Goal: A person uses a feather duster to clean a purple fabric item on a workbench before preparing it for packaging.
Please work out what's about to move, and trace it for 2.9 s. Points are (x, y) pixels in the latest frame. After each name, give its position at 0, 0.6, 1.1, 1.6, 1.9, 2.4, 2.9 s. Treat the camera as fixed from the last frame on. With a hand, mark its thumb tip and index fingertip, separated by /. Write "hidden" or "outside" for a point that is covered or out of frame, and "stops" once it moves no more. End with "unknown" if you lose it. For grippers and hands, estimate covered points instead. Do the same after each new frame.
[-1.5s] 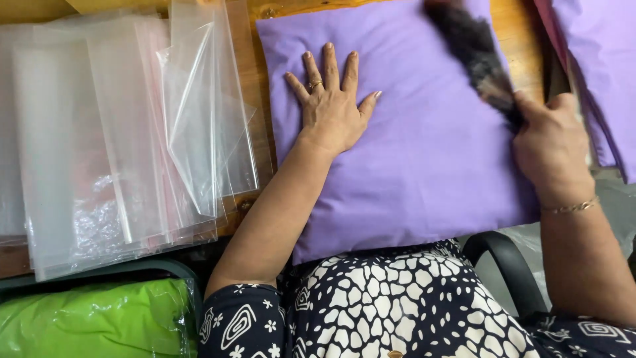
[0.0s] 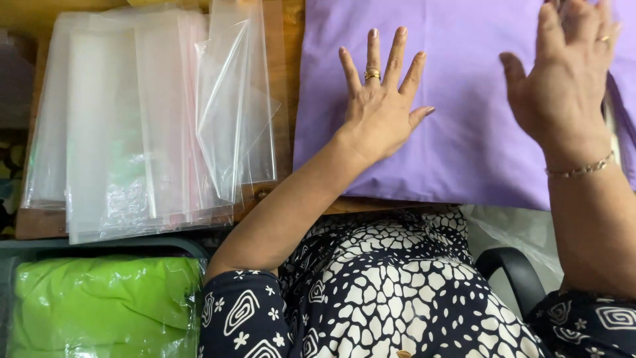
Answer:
purple fabric item: (452, 89) (424, 93) stops
clear plastic bag: (233, 104) (233, 104) (239, 99) (311, 92) (397, 102) (418, 98) (424, 101)
left hand: (433, 108)/(422, 51) (320, 93)/(305, 79) (217, 112)/(201, 88) (295, 55)/(296, 14) (362, 32)/(396, 6) (384, 12)/(420, 57) (343, 63)/(370, 61)
right hand: (503, 57)/outside (518, 123)/(529, 100) (452, 150)/(456, 124) (429, 141)/(432, 105) (511, 53)/(432, 36) (535, 64)/(523, 53) unknown

